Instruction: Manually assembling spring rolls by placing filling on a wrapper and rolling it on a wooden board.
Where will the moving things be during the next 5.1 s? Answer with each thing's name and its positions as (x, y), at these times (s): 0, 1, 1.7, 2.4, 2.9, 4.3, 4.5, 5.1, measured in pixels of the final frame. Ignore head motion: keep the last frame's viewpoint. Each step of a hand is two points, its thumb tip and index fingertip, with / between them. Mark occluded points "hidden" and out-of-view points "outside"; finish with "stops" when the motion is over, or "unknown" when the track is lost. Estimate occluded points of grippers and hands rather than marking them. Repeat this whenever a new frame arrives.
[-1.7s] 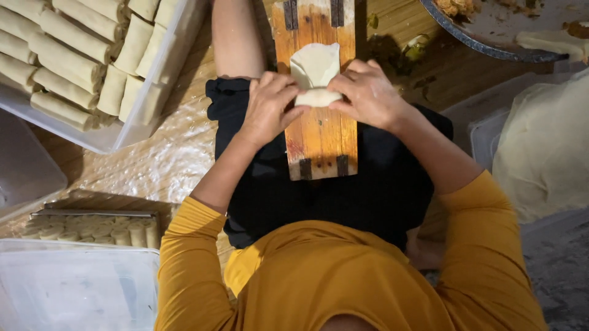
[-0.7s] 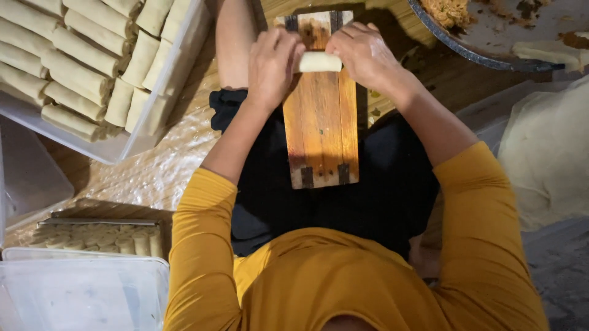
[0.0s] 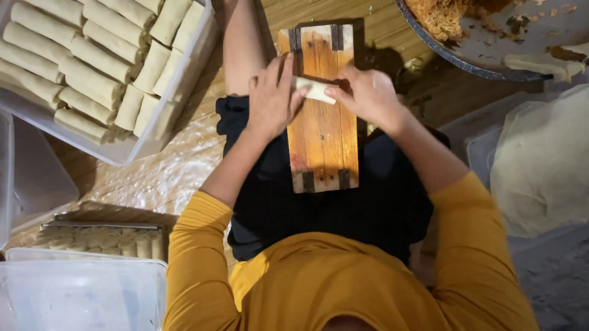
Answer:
pale spring roll: (315, 90) (284, 131) (105, 90) hidden hidden hidden hidden hidden
round pale spring roll wrapper: hidden hidden hidden hidden (580, 194) (580, 194) (583, 196) (586, 172)
left hand: (309, 85)/(290, 53) (293, 114)/(272, 90) (74, 82)/(73, 87) (123, 69)/(96, 65) (324, 155)/(329, 140) (325, 149)/(328, 132) stops
right hand: (330, 86)/(344, 76) (299, 130)/(292, 116) (280, 178)/(276, 157) (383, 193)/(381, 187) outside (580, 153)/(587, 149) (582, 132)/(580, 131) outside

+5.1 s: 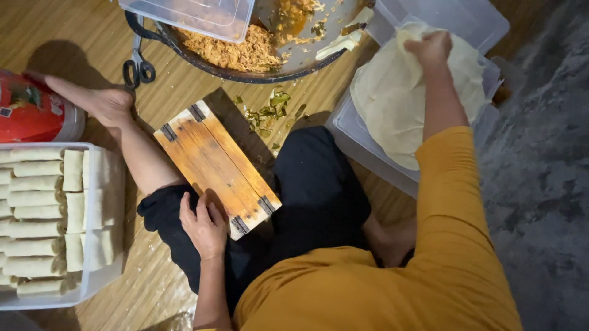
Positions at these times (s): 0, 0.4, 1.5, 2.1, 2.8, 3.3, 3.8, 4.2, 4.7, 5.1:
round pale spring roll wrapper: (416, 78) (449, 48) (292, 84) (168, 232) (180, 229) (189, 202) (182, 171) (197, 179) (202, 176) (202, 176)
left hand: (211, 205)/(205, 194) (208, 204)/(202, 192) (226, 161)/(233, 150) (166, 224)/(167, 220) (177, 252)/(169, 251) (164, 209)/(165, 202) (168, 191)/(166, 180) (203, 206)/(189, 191) (213, 214)/(187, 194) (206, 211)/(178, 195)
right hand: (408, 46)/(426, 42) (474, 31)/(484, 31) (297, 68)/(323, 67) (193, 257)/(190, 248) (213, 222)/(213, 209) (224, 176)/(206, 178) (217, 163)/(207, 164) (236, 176)/(219, 176) (243, 69)/(243, 65) (260, 48)/(265, 47)

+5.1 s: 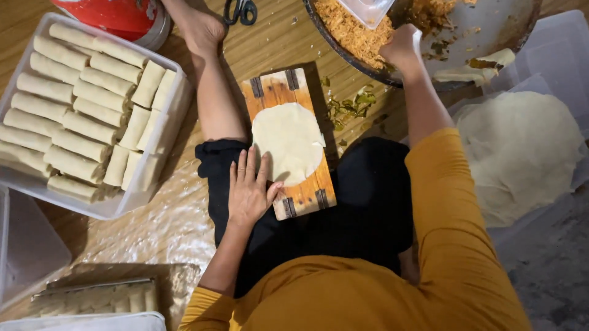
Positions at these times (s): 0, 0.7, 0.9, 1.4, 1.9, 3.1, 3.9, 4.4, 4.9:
pinch of orange shredded filling: hidden (394, 45) (397, 55) (290, 159) (287, 165) (294, 166) (287, 169) stops
pinch of orange shredded filling: hidden hidden hidden hidden hidden (401, 53) (291, 166) stops
left hand: (282, 182)/(264, 153) (283, 184)/(266, 158) (280, 185)/(263, 160) (277, 182)/(264, 162) (286, 168)/(279, 169) (280, 172)/(275, 167) (284, 184)/(268, 159) (286, 182)/(276, 166) (289, 190)/(290, 188)
right hand: (391, 46)/(398, 47) (397, 48)/(394, 50) (397, 45)/(399, 44) (296, 166)/(286, 158) (293, 170)/(292, 166) (408, 48)/(414, 46) (294, 176)/(287, 157) (298, 167)/(296, 163) (300, 184)/(299, 175)

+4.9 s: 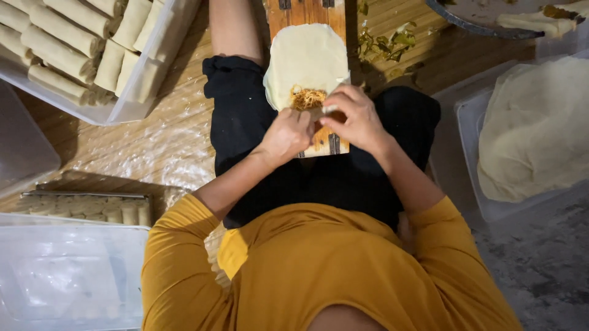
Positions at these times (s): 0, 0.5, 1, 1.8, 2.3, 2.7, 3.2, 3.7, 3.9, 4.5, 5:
round pale spring roll wrapper: (308, 69) (316, 64) (316, 63) (313, 61) (297, 63) (292, 64) (291, 67) (299, 68) (294, 68) (284, 66) (290, 62)
left hand: (308, 122)/(310, 120) (306, 107)/(306, 104) (307, 90)/(303, 90) (329, 113)/(333, 92) (323, 106)/(324, 86) (313, 117)/(316, 82) (310, 98)/(309, 78) (295, 96)/(292, 72) (287, 108)/(257, 84) (269, 96)/(265, 98) (282, 90)/(279, 89)
right hand: (321, 118)/(323, 107) (330, 100)/(328, 100) (327, 91)/(329, 82) (338, 120)/(345, 96) (321, 140)/(341, 114) (320, 139)/(338, 109) (318, 140)/(335, 110) (340, 130)/(346, 105) (331, 111)/(331, 96) (274, 96)/(275, 95) (294, 78)/(289, 77)

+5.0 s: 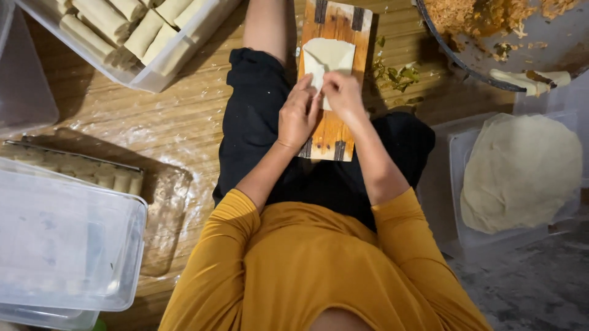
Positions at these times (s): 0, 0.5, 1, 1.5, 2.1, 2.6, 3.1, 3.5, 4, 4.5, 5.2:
round pale spring roll wrapper: (327, 72) (330, 74) (329, 73) (326, 74) (336, 75) (339, 76) (336, 77) (336, 79) (336, 78) (348, 73) (349, 76)
left hand: (318, 95)/(315, 94) (321, 99)/(323, 93) (329, 104)/(322, 92) (330, 104)/(327, 89) (338, 105)/(332, 92) (331, 94)/(328, 99) (335, 99)/(331, 100) (335, 106)/(336, 97) (341, 109)/(337, 93) (335, 111)/(333, 93) (342, 108)/(346, 101)
right hand: (324, 87)/(320, 85) (324, 76)/(330, 62) (324, 78)/(326, 71) (325, 42)/(324, 50) (360, 98)/(359, 96) (346, 76)/(346, 76) (333, 65)/(336, 70) (337, 68)/(340, 73) (361, 65)/(363, 59) (365, 108)/(365, 101) (348, 111)/(351, 105)

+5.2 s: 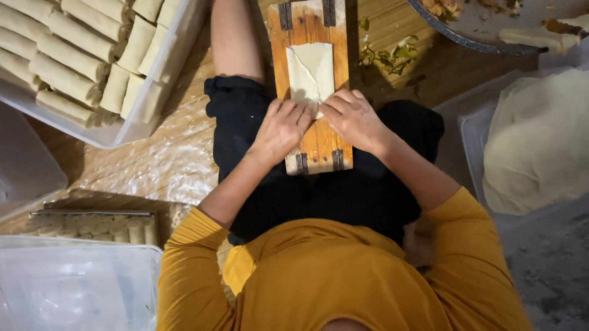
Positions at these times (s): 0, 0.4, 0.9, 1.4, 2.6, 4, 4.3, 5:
round pale spring roll wrapper: (311, 79) (311, 79) (311, 83) (315, 68) (314, 48) (301, 95) (293, 114) (96, 88)
left hand: (309, 115)/(312, 106) (304, 90)/(310, 81) (303, 101)/(298, 84) (308, 67)/(305, 67) (304, 63)/(306, 37) (255, 45)/(274, 56) (282, 96)/(274, 71) (86, 82)/(79, 81)
right hand: (319, 115)/(320, 108) (329, 89)/(317, 82) (325, 96)/(325, 86) (332, 65)/(325, 65) (322, 63)/(326, 42) (307, 98)/(300, 91) (296, 114)/(292, 103) (288, 127)/(284, 108)

